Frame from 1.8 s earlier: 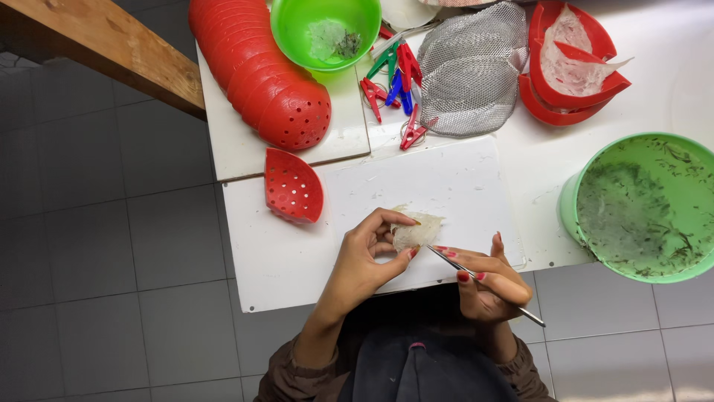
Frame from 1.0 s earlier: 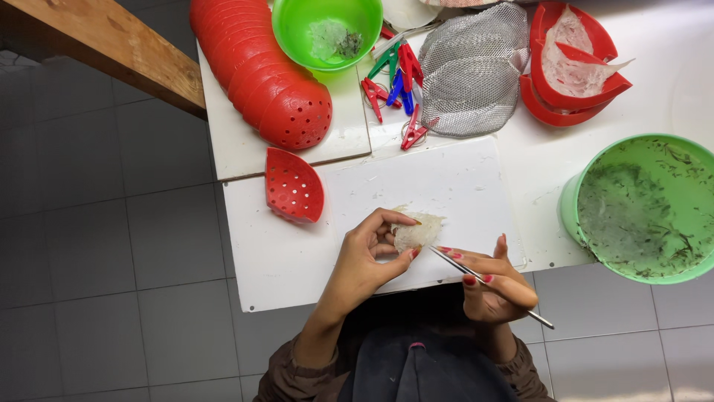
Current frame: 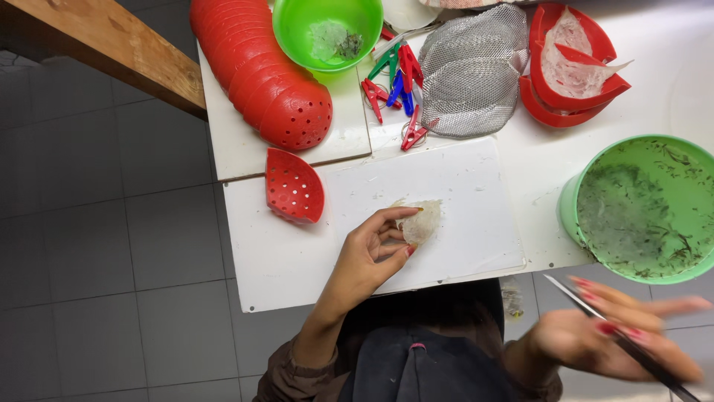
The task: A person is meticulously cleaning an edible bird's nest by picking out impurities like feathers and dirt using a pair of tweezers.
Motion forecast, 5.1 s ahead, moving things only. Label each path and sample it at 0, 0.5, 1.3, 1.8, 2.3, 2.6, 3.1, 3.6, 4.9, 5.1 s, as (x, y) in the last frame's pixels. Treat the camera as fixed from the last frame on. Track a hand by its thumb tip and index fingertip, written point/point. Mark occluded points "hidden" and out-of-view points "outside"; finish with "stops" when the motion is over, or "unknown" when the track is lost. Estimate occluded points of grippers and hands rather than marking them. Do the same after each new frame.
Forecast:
pale bird's nest piece: (419, 223) (418, 222) (417, 231) (419, 231) (419, 232) (413, 237) (405, 239) stops
metal tweezers: (620, 338) (471, 284) (497, 279) (493, 281) (521, 284) (667, 307) (483, 288) (479, 287) (480, 283) (486, 284)
left hand: (410, 250)/(417, 216) (414, 249)/(414, 208) (421, 254)/(416, 229) (421, 252)/(416, 234) (420, 251)/(414, 233) (420, 257)/(402, 184) (421, 247)/(413, 220) (420, 249)/(417, 220) (419, 248)/(424, 223) (420, 248)/(425, 223)
right hand: (610, 333)/(637, 341) (446, 266)/(473, 280) (471, 267)/(497, 279) (469, 266)/(494, 278) (499, 270)/(527, 282) (656, 268)/(664, 293) (455, 274)/(482, 285) (453, 272)/(475, 283) (453, 267)/(479, 278) (462, 271)/(487, 279)

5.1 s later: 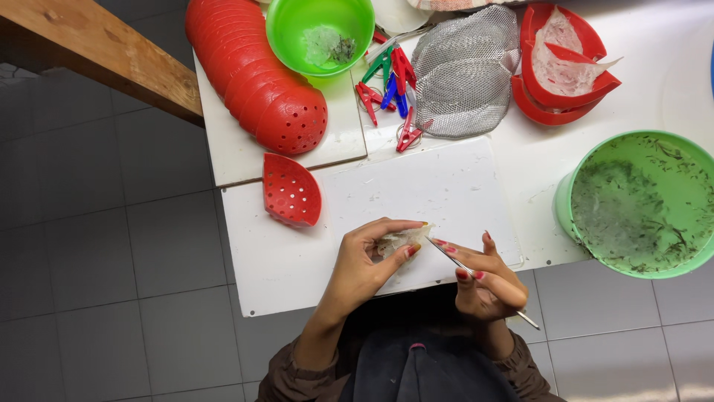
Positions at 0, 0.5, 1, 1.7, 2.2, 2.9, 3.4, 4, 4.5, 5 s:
metal tweezers: (482, 283) (474, 283) (482, 284) (495, 287) (617, 339) (465, 280) (465, 282) (458, 281) (459, 281) (587, 327)
left hand: (416, 249)/(420, 224) (416, 250)/(420, 225) (418, 249)/(422, 224) (416, 248)/(415, 220) (405, 238)/(408, 231) (409, 242)/(403, 236) (409, 241)/(403, 237) (407, 240)/(402, 238) (409, 241)/(404, 239) (405, 238)/(404, 231)
right hand: (458, 271)/(483, 278) (446, 267)/(468, 274) (458, 272)/(480, 279) (471, 274)/(500, 281) (581, 351)/(628, 332) (440, 263)/(462, 278) (441, 263)/(460, 277) (434, 267)/(453, 280) (434, 267)/(453, 281) (561, 291)/(586, 320)

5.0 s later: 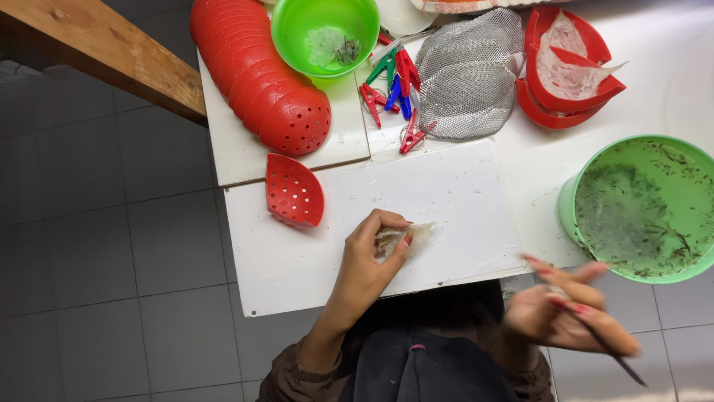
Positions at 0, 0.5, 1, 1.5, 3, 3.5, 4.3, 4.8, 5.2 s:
metal tweezers: (591, 331) (490, 292) (471, 285) (464, 285) (657, 346) (497, 296) (498, 285) (468, 286) (459, 281)
left hand: (408, 239)/(407, 233) (408, 243)/(406, 228) (408, 248)/(402, 231) (407, 247)/(402, 231) (415, 252)/(427, 215) (397, 231)/(383, 219) (407, 252)/(406, 234) (410, 255)/(405, 238) (410, 256)/(405, 237)
right hand: (565, 294)/(589, 324) (468, 276)/(464, 268) (445, 269)/(469, 281) (440, 268)/(460, 281) (658, 334)/(707, 360) (466, 277)/(483, 290) (471, 270)/(493, 281) (444, 270)/(466, 284) (437, 268)/(456, 281)

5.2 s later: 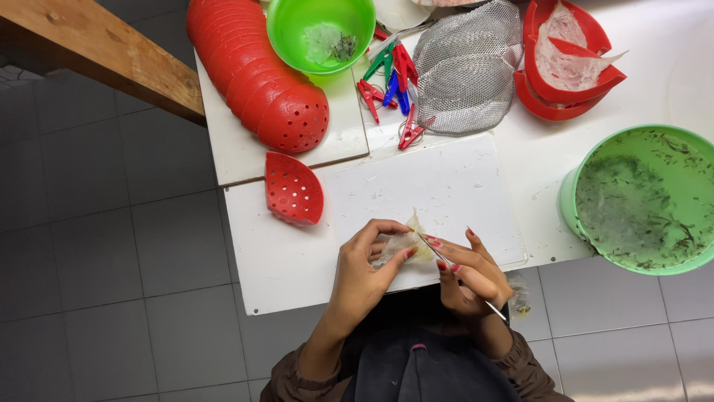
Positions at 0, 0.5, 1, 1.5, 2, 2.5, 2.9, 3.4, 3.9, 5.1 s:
metal tweezers: (461, 275) (627, 318) (477, 284) (472, 286) (466, 280) (470, 277) (497, 277) (616, 325) (476, 280) (641, 325)
left hand: (411, 251)/(405, 232) (413, 250)/(417, 224) (413, 247)/(406, 225) (414, 246)/(408, 227) (415, 247)/(409, 228) (415, 247)/(409, 228) (413, 247)/(407, 227) (401, 236)/(406, 228) (401, 235)/(408, 227) (401, 248)/(402, 213)
right hand: (438, 263)/(458, 275) (598, 282)/(627, 311) (447, 269)/(475, 280) (447, 272)/(471, 283) (438, 267)/(457, 277) (445, 266)/(464, 273) (472, 265)/(501, 270) (594, 320)/(625, 325) (449, 266)/(475, 269) (644, 311)/(671, 327)

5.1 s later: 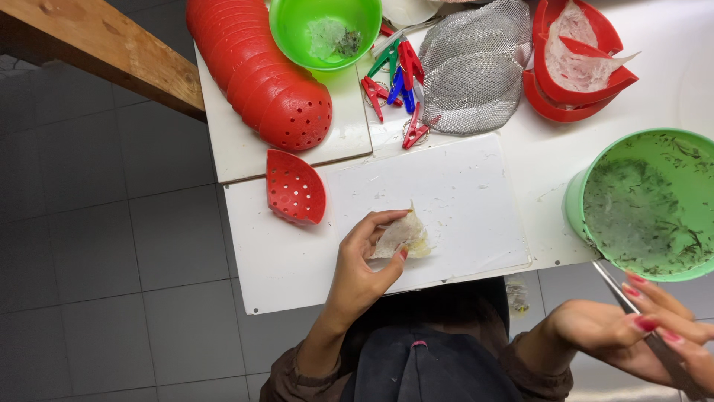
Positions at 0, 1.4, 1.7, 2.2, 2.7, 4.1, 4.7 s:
metal tweezers: (650, 335) (625, 329) (628, 335) (467, 282) (472, 286) (479, 287) (497, 287)
right hand: (654, 321)/(682, 338) (608, 288)/(629, 328) (610, 327)/(650, 334) (441, 266)/(464, 281) (447, 270)/(468, 284) (456, 271)/(476, 284) (474, 274)/(500, 284)

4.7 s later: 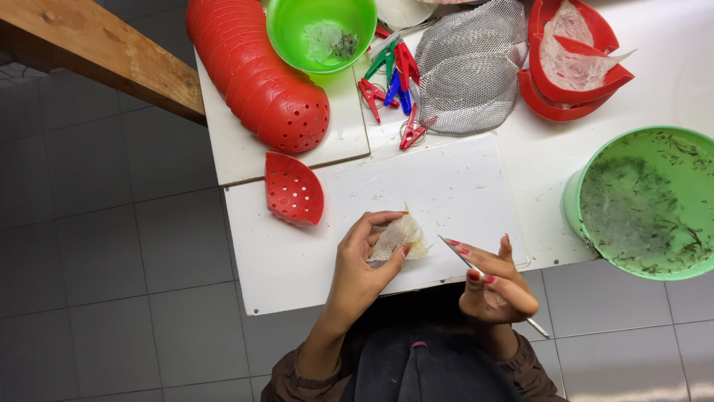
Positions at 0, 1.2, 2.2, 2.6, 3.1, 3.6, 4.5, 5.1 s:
metal tweezers: (493, 286) (477, 285) (477, 282) (467, 286) (455, 283) (462, 285) stops
right hand: (470, 273)/(496, 283) (458, 272)/(477, 285) (452, 267)/(469, 281) (440, 268)/(459, 280) (428, 269)/(447, 283) (436, 267)/(454, 281) (439, 267)/(455, 281) (440, 267)/(461, 280)

